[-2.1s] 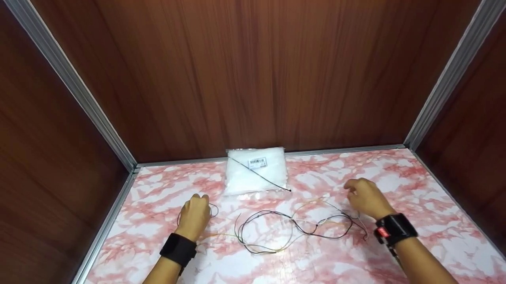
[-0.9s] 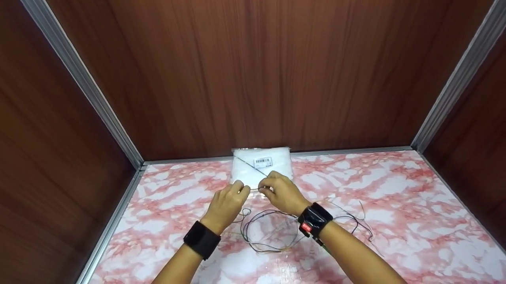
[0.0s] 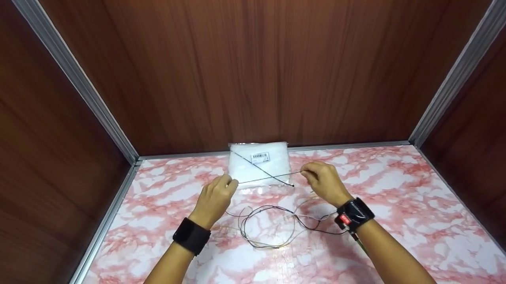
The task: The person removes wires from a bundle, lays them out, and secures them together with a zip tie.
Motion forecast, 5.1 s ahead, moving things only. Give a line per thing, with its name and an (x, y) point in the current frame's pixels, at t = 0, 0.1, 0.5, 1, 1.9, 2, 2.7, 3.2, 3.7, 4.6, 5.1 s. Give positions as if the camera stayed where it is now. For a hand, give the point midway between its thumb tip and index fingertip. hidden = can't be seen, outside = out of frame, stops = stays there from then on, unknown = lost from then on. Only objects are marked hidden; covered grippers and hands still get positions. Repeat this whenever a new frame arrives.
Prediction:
black zip tie: (263, 170) (263, 170) (263, 170) (263, 170) (263, 170) (263, 170) (263, 170) (263, 170) (264, 165) (281, 176) (323, 212)
single thin black wire: (257, 180) (263, 180) (277, 181) (287, 184) (304, 206) (304, 206) (301, 210) (299, 207) hidden hidden hidden
left hand: (234, 182) (235, 182) (239, 184) (235, 186) (234, 211) (233, 210) (233, 211) (235, 212) stops
right hand: (305, 170) (312, 170) (326, 173) (338, 176) (377, 196) (377, 196) (370, 200) (341, 180) (296, 185) (317, 193) (364, 227)

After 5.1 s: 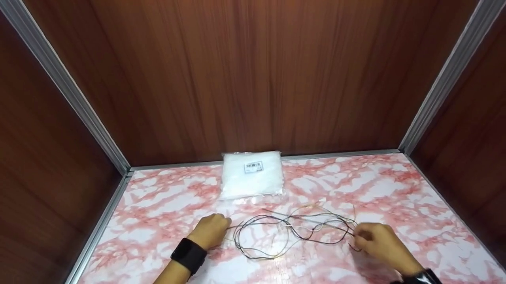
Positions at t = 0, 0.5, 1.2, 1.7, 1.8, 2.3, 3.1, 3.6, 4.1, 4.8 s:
black zip tie: (315, 222) (337, 255) (360, 264) (357, 271) (355, 269) (352, 270) (353, 271) (352, 272) (353, 273) (341, 262)
left hand: (229, 225) (229, 224) (230, 223) (230, 223) (231, 223) (244, 217) (299, 234) stops
right hand: (357, 236) (396, 267) outside outside outside outside outside outside outside outside

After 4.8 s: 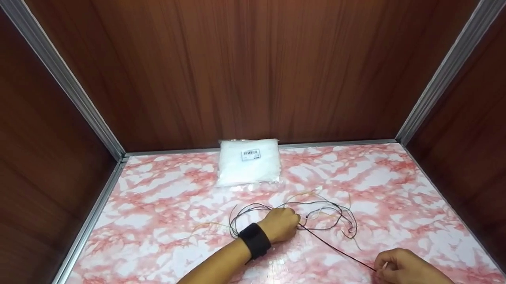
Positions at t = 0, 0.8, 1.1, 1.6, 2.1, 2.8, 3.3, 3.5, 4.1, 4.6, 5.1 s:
black zip tie: (335, 248) (326, 242) (327, 243) (323, 241) (316, 234) (329, 242) (330, 241) (329, 240) (317, 233) (316, 228) (309, 220)
left hand: (296, 222) (278, 201) (284, 204) (286, 206) (280, 205) (286, 206) (286, 207) (288, 206) (285, 198) (279, 198) (287, 190)
right hand: (381, 273) (372, 267) (376, 269) (370, 262) (362, 259) (378, 267) (381, 262) (380, 260) (362, 253) (358, 253) (345, 242)

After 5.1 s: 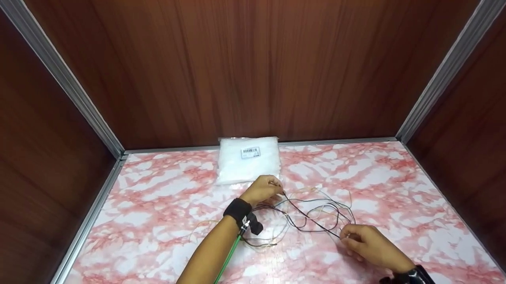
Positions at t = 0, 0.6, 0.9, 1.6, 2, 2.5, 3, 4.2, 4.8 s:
black zip tie: (308, 218) (294, 214) (294, 214) (298, 219) (298, 216) stops
right hand: (345, 240) (322, 226) (319, 220) (309, 201) (303, 199) (300, 199) (299, 199) (294, 199) (294, 199)

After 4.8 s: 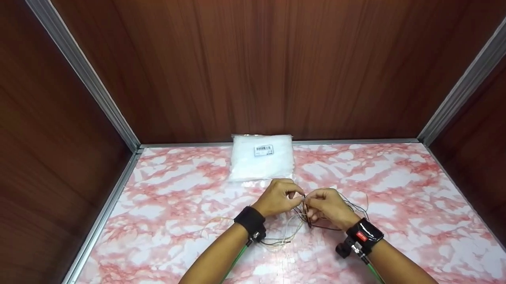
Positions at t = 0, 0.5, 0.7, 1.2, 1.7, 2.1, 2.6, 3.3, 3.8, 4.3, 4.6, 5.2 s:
black zip tie: (307, 218) (308, 219) (308, 218) (307, 218) (307, 218) (305, 216) (303, 211) (301, 203) (301, 204) (298, 198) (298, 194) (296, 204)
left hand: (306, 194) (307, 195) (307, 193) (308, 194) (310, 193) (308, 192) (307, 190) (309, 184) (305, 197) stops

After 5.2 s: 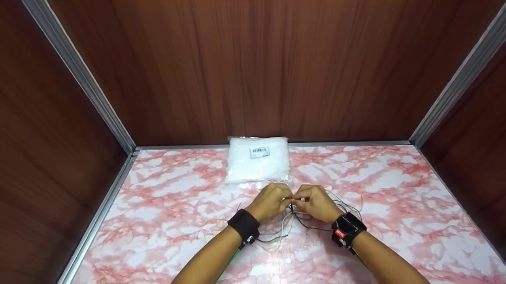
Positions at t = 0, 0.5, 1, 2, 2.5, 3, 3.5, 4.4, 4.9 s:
black zip tie: (292, 205) (285, 186) (295, 210) (292, 212) (290, 213) (293, 213) (292, 212) (290, 209) (292, 206)
left hand: (298, 197) (296, 195) (297, 209) (290, 215) (289, 215) (296, 210) (299, 213) (293, 210) (295, 206)
right hand: (293, 199) (294, 200) (297, 207) (298, 208) (296, 215) (300, 215) (302, 212) (300, 205) (302, 203)

